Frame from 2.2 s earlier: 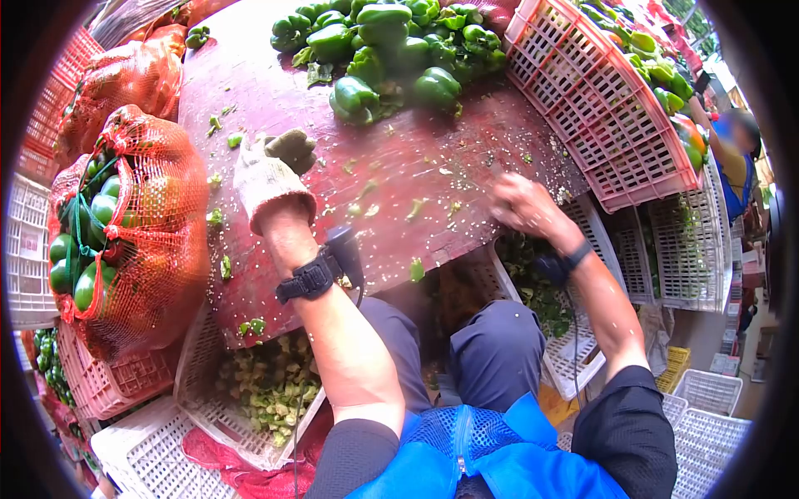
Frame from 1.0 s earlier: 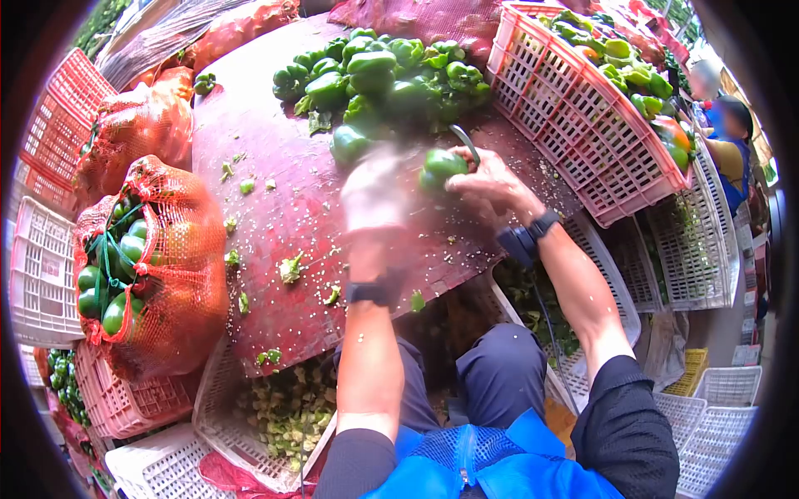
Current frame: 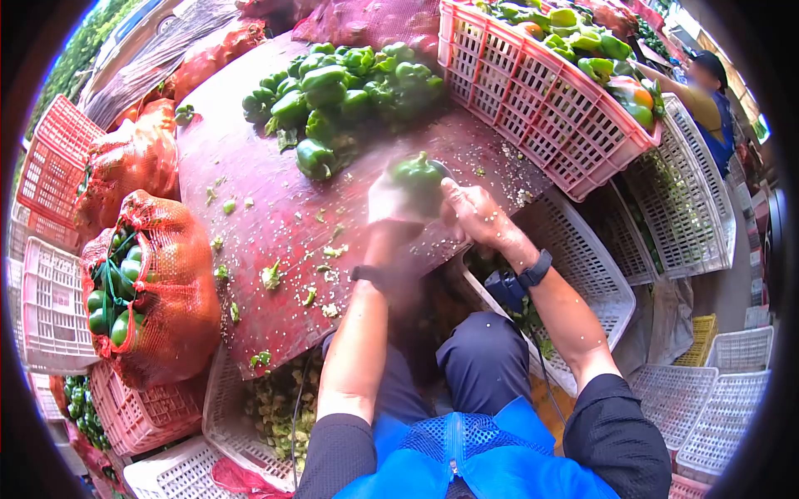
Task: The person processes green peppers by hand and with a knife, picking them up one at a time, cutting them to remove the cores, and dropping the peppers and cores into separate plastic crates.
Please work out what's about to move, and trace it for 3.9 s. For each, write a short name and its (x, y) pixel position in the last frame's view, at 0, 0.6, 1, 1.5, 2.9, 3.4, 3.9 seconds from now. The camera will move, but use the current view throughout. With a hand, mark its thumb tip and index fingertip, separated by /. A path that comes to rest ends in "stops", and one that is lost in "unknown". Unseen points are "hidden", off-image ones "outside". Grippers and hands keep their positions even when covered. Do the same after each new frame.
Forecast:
curved knife: (447, 182) (515, 191) (547, 201) (580, 214) (581, 243) (588, 213) (599, 168)
green bell pepper: (418, 182) (486, 196) (547, 218) (560, 243) (547, 225) (562, 216) (574, 186)
left hand: (422, 192)/(430, 174) (481, 180)/(490, 178) (540, 215)/(538, 204) (538, 257)/(533, 246) (541, 224)/(535, 215) (541, 205)/(537, 194) (567, 167)/(564, 163)
right hand: (447, 180)/(448, 218) (504, 216)/(498, 178) (542, 230)/(546, 197) (558, 245)/(558, 234) (561, 252)/(566, 246) (564, 227)/(572, 206) (562, 181)/(563, 173)

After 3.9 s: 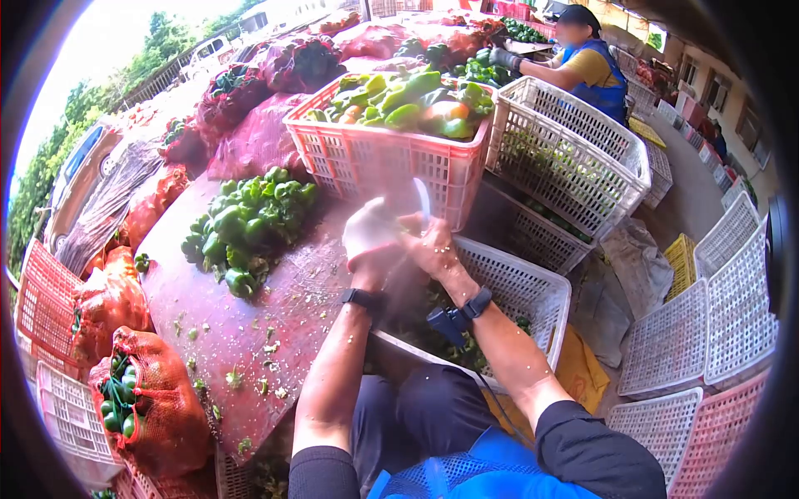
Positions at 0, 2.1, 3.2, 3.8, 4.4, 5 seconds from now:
curved knife: (423, 201) (372, 278) (358, 256) (394, 244) (448, 247) (441, 236)
green bell pepper: (241, 282) (252, 285) (337, 278) (364, 265) (397, 259) (427, 258)
left hand: (393, 217)/(389, 215) (245, 277)/(254, 271) (332, 275)/(335, 261) (376, 271)/(363, 256) (405, 265)/(401, 260) (434, 269)/(424, 256)
right hand: (391, 230)/(396, 222) (362, 292)/(367, 291) (345, 300)/(340, 252) (370, 274)/(368, 259) (414, 257)/(415, 255) (423, 267)/(424, 257)

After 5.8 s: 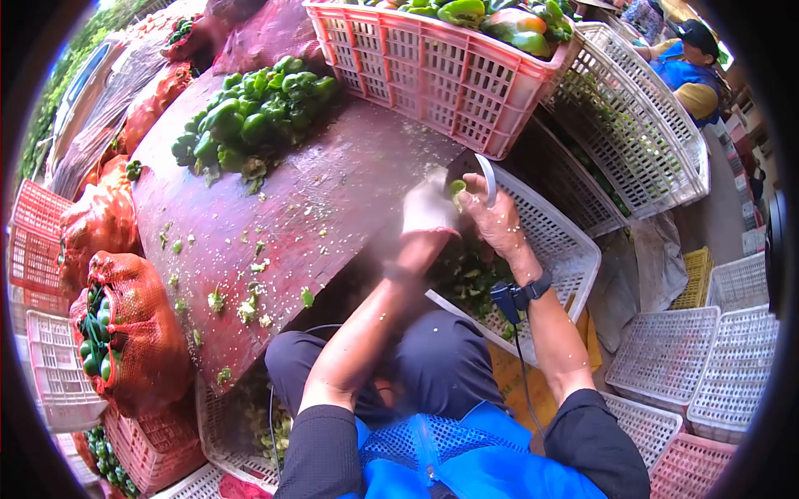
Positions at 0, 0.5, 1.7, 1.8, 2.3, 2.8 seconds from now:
curved knife: (488, 177) (461, 173) (464, 161) (462, 152) (269, 225) (295, 75)
green bell pepper: (457, 190) (440, 195) (431, 183) (421, 178) (279, 256) hidden
left hand: (461, 190)/(448, 181) (439, 182)/(431, 185) (419, 185)/(412, 175) (400, 190)/(398, 178) (165, 216)/(168, 197) (204, 147)/(204, 138)
right hand: (462, 198)/(462, 187) (435, 205)/(438, 192) (428, 186)/(427, 169) (423, 183)/(425, 165) (286, 253)/(279, 237) (278, 91)/(295, 68)

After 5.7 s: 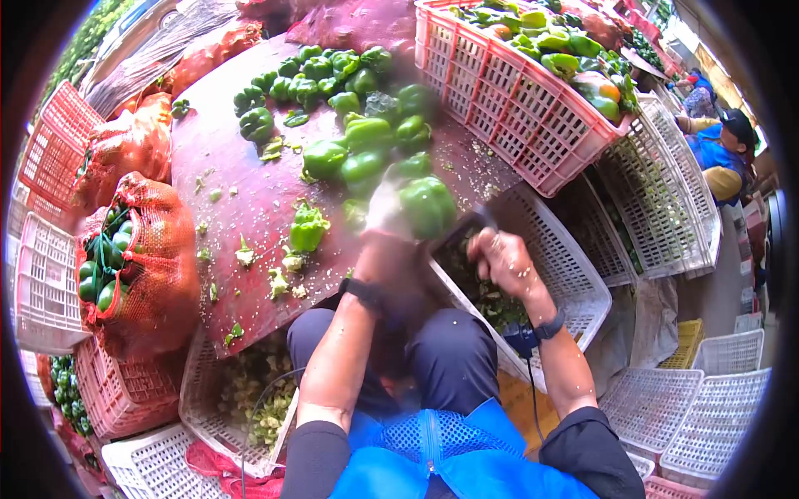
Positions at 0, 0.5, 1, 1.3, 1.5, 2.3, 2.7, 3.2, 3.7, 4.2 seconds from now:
curved knife: (483, 218) (496, 200) (509, 198) (524, 208) (521, 217) (530, 211) (504, 213) (461, 176) (354, 146) (406, 154)
large green bell pepper: (427, 206) (465, 208) (467, 216) (480, 221) (493, 235) (501, 237) (486, 238) (438, 194) hidden hidden
left hand: (386, 172)/(409, 168) (436, 189)/(443, 181) (464, 215)/(449, 200) (454, 221)/(443, 210) (473, 218)/(463, 203) (502, 222)/(501, 218) (475, 244)/(472, 230) (449, 212)/(430, 180) (265, 211)/(268, 211) (385, 195)/(366, 160)
right hand: (476, 234)/(474, 253) (462, 215)/(465, 187) (468, 218)/(468, 199) (502, 216)/(487, 206) (495, 230)/(505, 202) (501, 234)/(503, 218) (502, 234)/(504, 221) (448, 214)/(444, 192) (346, 182)/(362, 148) (369, 204)/(377, 153)

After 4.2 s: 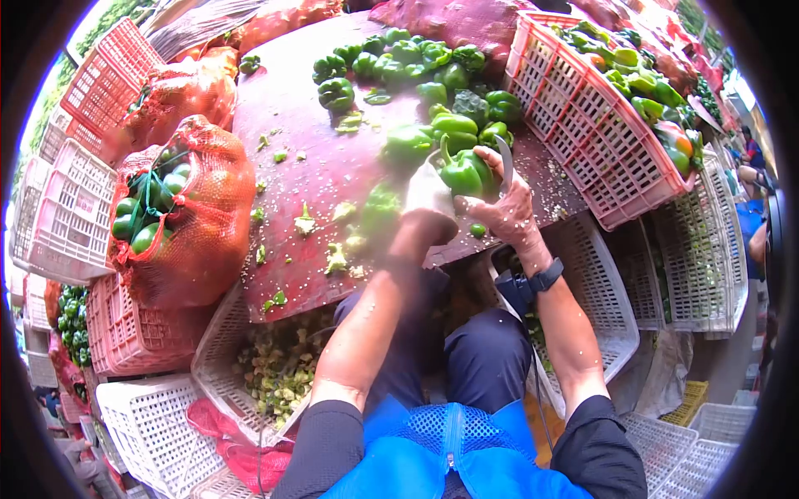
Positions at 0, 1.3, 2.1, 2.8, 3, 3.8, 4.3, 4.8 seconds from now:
curved knife: (506, 162) (546, 207) (612, 248) (557, 245) (562, 242) (542, 213) (516, 194) (489, 176)
green bell pepper with stem: (466, 175) (515, 210) (547, 231) (536, 245) (542, 241) (532, 211) hidden hidden
broken green pepper piece: (439, 210) (439, 210) (439, 210) (439, 210) (439, 210) (439, 210) (430, 205) (473, 195)
left hand: (473, 195)/(459, 157) (510, 207)/(499, 183) (527, 219)/(523, 200) (524, 256)/(523, 244) (525, 256)/(524, 246) (524, 221)/(524, 203) (347, 207)/(339, 197) (465, 213)/(463, 181)
right hand: (461, 202)/(476, 153) (516, 225)/(525, 190) (589, 242)/(588, 228) (548, 267)/(552, 234) (550, 258)/(555, 232) (534, 240)/(535, 204) (432, 212)/(423, 195) (471, 208)/(476, 181)

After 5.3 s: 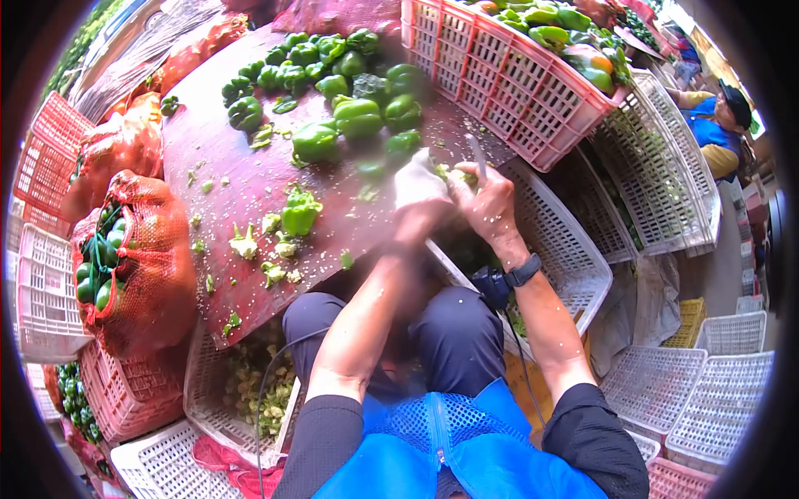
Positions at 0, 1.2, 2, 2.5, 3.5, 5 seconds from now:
curved knife: (477, 156) (481, 196) (418, 171) (372, 156) hidden hidden
broken green pepper piece: (454, 177) (473, 232) hidden hidden hidden hidden
light green partial pepper: (300, 213) (300, 213) (323, 201) (332, 197) (475, 189) (435, 180)
left hand: (445, 175)/(439, 163) (362, 148)/(362, 144) (308, 204)/(313, 197) (338, 202)/(334, 184) (444, 181)/(448, 155) (444, 196)/(437, 174)
right hand: (454, 181)/(457, 166) (470, 231)/(482, 225) (389, 178)/(386, 171) (373, 198)/(363, 159) (530, 195)/(525, 180) (480, 184)/(473, 174)

